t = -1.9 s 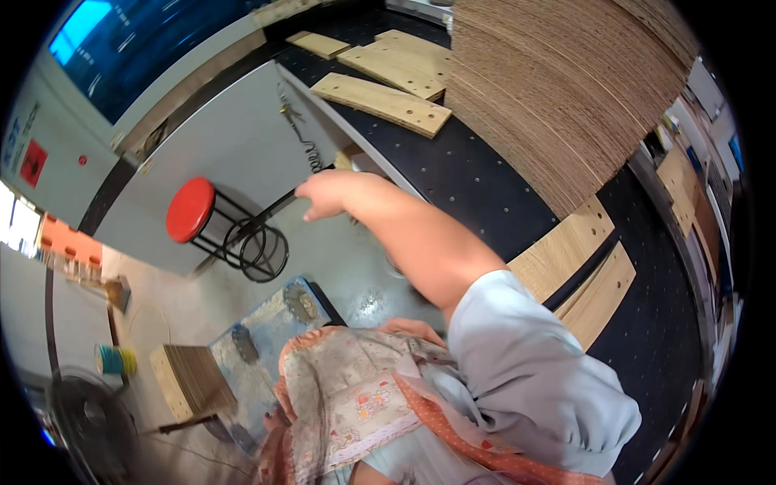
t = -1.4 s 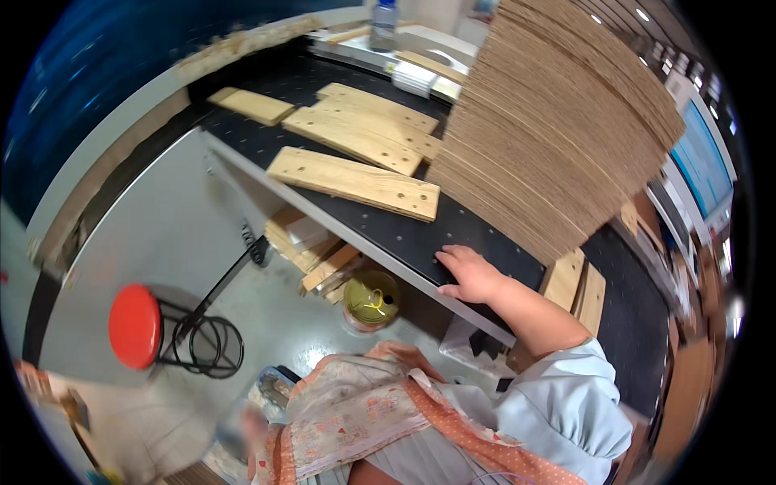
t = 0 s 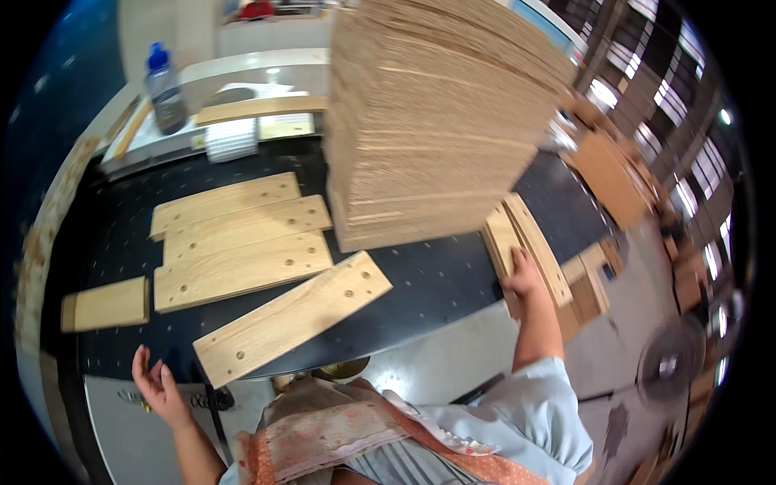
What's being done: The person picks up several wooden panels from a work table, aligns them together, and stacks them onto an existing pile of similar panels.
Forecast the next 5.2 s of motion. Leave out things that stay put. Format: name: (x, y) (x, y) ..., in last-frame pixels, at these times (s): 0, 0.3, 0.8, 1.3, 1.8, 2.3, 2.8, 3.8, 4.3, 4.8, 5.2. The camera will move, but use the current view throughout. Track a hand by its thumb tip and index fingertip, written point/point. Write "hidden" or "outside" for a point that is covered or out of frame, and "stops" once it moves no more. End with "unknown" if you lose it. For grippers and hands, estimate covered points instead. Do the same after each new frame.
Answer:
drilled wooden panel: (293, 318) (293, 318) (315, 307) (286, 323) (252, 318) (235, 328) (238, 340) (245, 330) stops
plain wooden panels: (105, 304) (105, 304) (105, 304) (105, 304) (105, 304) (105, 304) (105, 304) (105, 304) (105, 304) (96, 301) (95, 234)
drilled wooden panel: hidden hidden (206, 159) (206, 159) (206, 159) (206, 159) (206, 159) (221, 167) (234, 191) (219, 191) (219, 191)
left hand: (161, 367)/(139, 349) (147, 351)/(128, 332) (240, 366)/(218, 314) (220, 385)/(203, 332) (187, 362)/(179, 331) (196, 368)/(183, 335) (198, 375)/(186, 343) (170, 194)/(170, 178) (145, 264)/(142, 232) (121, 328)/(120, 281) (120, 250)/(114, 219)
right hand: (505, 283)/(516, 249) (501, 283)/(513, 246) (482, 273)/(500, 245) (368, 299)/(380, 270) (336, 321)/(353, 283) (224, 217)/(231, 191) (225, 210)/(239, 197) (287, 169)/(299, 157) (305, 187)/(315, 171) (248, 232)/(254, 207) (248, 237)/(254, 210)

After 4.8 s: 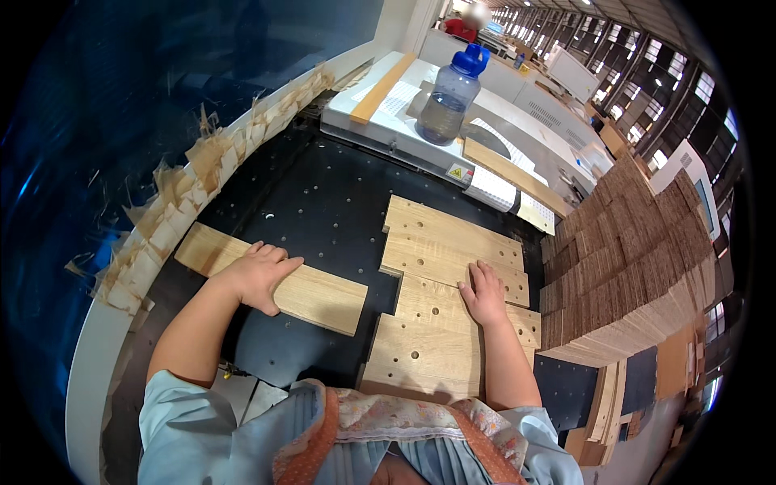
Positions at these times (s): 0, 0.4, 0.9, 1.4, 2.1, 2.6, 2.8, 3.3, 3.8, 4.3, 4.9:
plain wooden panels: (276, 281) (295, 190) (288, 175) (327, 166) (359, 145) (351, 140) (352, 140) (368, 148) (368, 148) (374, 149) (396, 168)
left hand: (272, 308)/(297, 257) (303, 218)/(307, 177) (303, 194)/(293, 164) (338, 196)/(349, 165) (364, 171)/(355, 163) (359, 145)/(347, 147) (361, 151)/(352, 151) (360, 148)/(356, 151) (354, 135)/(356, 142) (355, 135)/(355, 141) (365, 176)/(362, 172)

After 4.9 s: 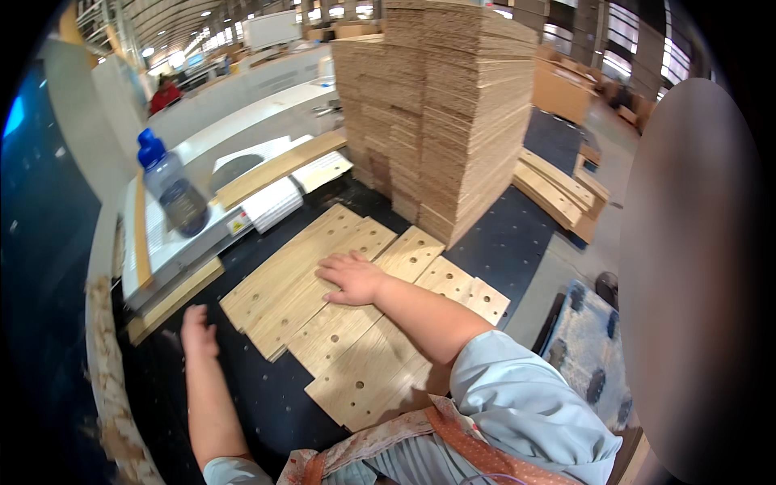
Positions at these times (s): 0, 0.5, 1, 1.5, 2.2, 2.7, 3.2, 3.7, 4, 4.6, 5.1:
drilled wooden panel: (394, 361) (394, 361) (394, 361) (394, 361) (394, 361) (394, 361) (394, 361) (439, 366) (443, 358) (233, 417) (226, 432)
drilled wooden panel: (289, 263) (285, 266) (305, 281) (320, 284) (335, 290) (377, 324) (411, 328) (434, 335) (435, 337) (267, 420) (260, 439)
drilled wooden panel: (361, 306) (361, 306) (361, 306) (361, 306) (359, 317) (393, 343) (430, 345) (449, 350) (449, 349) (249, 426) (238, 440)
left hand: (197, 311)/(195, 307) (241, 326)/(226, 317) (251, 355)/(239, 345) (263, 366)/(243, 349) (269, 373)/(265, 358) (316, 421)/(304, 402) (358, 448)/(337, 421) (400, 450)/(376, 421) (401, 437)/(382, 416) outside outside
right hand: (326, 301)/(317, 272) (337, 227)/(340, 211) (366, 236)/(365, 221) (381, 232)/(383, 214) (394, 244)/(395, 212) (437, 272)/(434, 245) (470, 269)/(463, 242) (490, 270)/(484, 248) (488, 268)/(477, 257) (280, 344)/(243, 304) (255, 385)/(213, 391)

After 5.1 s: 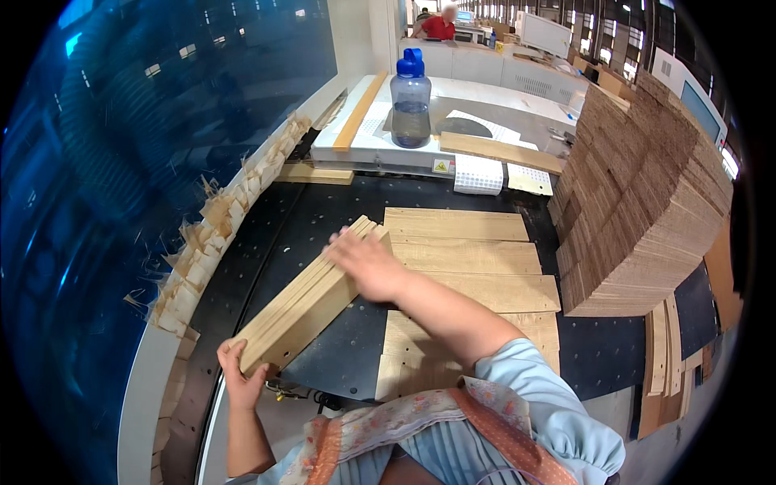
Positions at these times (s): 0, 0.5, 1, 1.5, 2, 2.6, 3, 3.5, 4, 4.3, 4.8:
drilled wooden panel: (299, 281) (299, 300) (312, 303) (287, 290) (290, 281) (290, 282) (289, 282) (295, 280) (286, 281) stops
drilled wooden panel: (323, 303) (325, 312) (341, 317) (314, 304) (328, 309) (330, 308) (339, 312) (354, 313) (365, 303) (368, 298) (374, 290)
drilled wooden panel: (309, 289) (312, 306) (327, 310) (300, 295) (305, 289) (304, 290) (306, 298) (311, 301) (302, 302) stops
left hand: (270, 370)/(244, 342) (317, 399)/(287, 376) (325, 398)/(297, 372) (299, 382)/(256, 362) (312, 386)/(276, 364) (312, 397)/(279, 364) (296, 393)/(277, 361) (294, 390)/(284, 360) (292, 386)/(278, 356) stops
right hand: (361, 271)/(330, 247) (343, 307)/(310, 291) (352, 313)/(340, 303) (310, 318)/(300, 314) (329, 325)/(304, 314) (333, 324)/(308, 313) (335, 338)/(315, 321) (347, 334)/(333, 323) (358, 332)/(340, 320) (366, 330)/(345, 320) (372, 326)/(351, 315)

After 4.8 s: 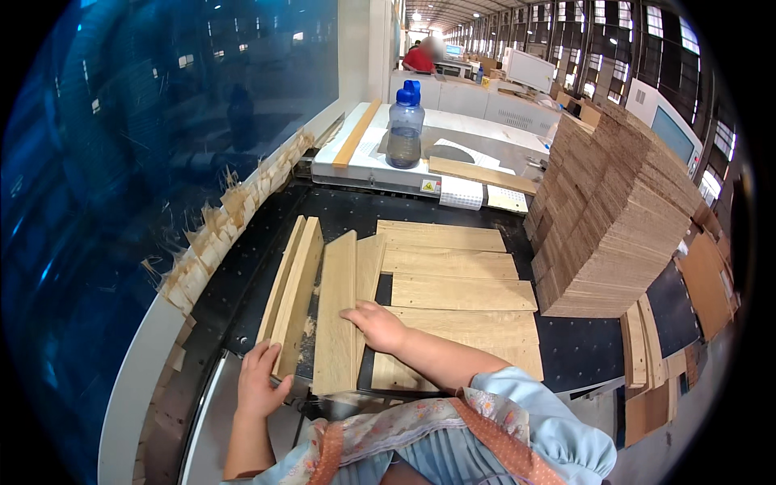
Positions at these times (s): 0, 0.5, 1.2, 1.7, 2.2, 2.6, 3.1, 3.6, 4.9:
drilled wooden panel: (280, 279) (280, 282) (276, 285) (274, 284) (279, 281) (285, 282) (282, 286) (274, 296) (272, 293)
drilled wooden panel: (367, 291) (352, 301) (450, 245) (456, 289) stops
drilled wooden panel: (299, 295) (303, 298) (300, 299) (297, 299) (305, 297) (312, 300) (336, 288) (341, 284) (354, 270)
left hand: (288, 380)/(277, 349) (292, 385)/(285, 352) (289, 387)/(280, 353) (284, 390)/(275, 356) (288, 391)/(274, 353) (293, 393)/(278, 351) (280, 379)/(281, 352) (267, 372)/(269, 353) (274, 364)/(270, 349)
right hand: (364, 325)/(345, 314) (347, 324)/(336, 316) (452, 296)/(439, 287) (389, 318)/(380, 312) (303, 337)/(279, 320) (303, 342)/(282, 327) (326, 333)/(313, 324) (340, 324)/(319, 312) (356, 320)/(336, 310)

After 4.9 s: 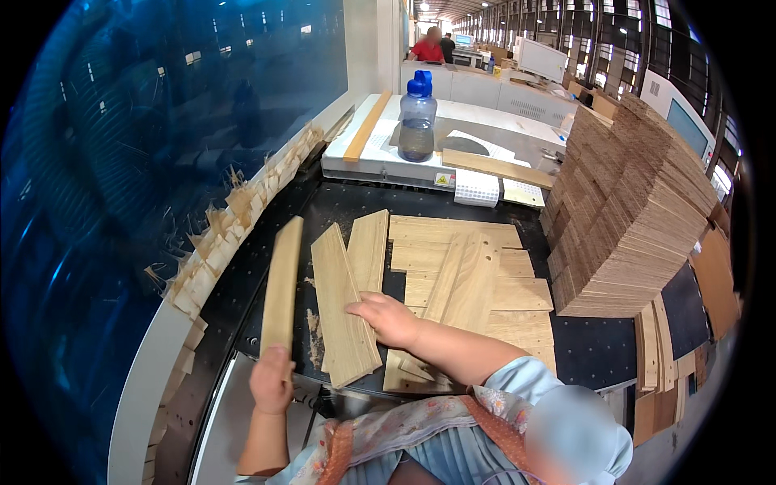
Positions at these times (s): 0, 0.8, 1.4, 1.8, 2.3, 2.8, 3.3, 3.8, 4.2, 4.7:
drilled wooden panel: (281, 291) (307, 279) (313, 278) (407, 299) (437, 310) (433, 320) (440, 318) (422, 326) (414, 330) (406, 331)
drilled wooden panel: (366, 267) (357, 254) (412, 241) (464, 265) (454, 295) (446, 313) (451, 311) (431, 320) (435, 327) (431, 326)
left hand: (284, 364)/(280, 349) (288, 355)/(278, 342) (263, 351)/(253, 336) (351, 333)/(360, 324) (368, 357)/(374, 344) (374, 343)/(368, 324) (416, 345)/(414, 333) (393, 355)/(402, 336) (354, 353)/(348, 332) (347, 388)/(340, 367)
right hand: (368, 319)/(348, 308) (361, 308)/(343, 300) (399, 309)/(392, 298) (438, 319)/(427, 303) (425, 328)/(409, 308) (503, 332)/(500, 324) (474, 338)/(464, 337) (458, 356)/(444, 350) (427, 366)/(418, 360) (424, 363)/(412, 360)

